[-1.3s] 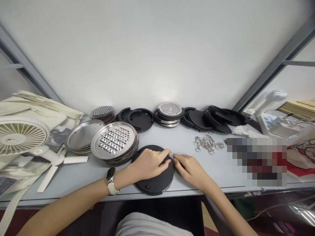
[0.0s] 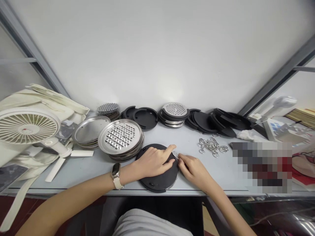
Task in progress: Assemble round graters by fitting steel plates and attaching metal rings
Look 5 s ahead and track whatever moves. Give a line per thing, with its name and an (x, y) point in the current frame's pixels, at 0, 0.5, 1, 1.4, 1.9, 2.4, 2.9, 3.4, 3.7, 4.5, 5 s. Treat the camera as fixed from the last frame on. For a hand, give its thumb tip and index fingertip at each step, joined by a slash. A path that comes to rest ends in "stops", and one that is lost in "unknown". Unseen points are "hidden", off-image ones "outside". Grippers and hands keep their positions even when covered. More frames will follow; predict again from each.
left hand: (173, 160)/(174, 148) (173, 160)/(175, 152) (174, 160)/(172, 155) (174, 160)/(171, 156) (174, 161)/(171, 156) (173, 161)/(170, 156) (173, 161)/(168, 157) (173, 161)/(168, 157) (173, 161)/(168, 157) (173, 161)/(174, 155) (172, 161)/(170, 158)

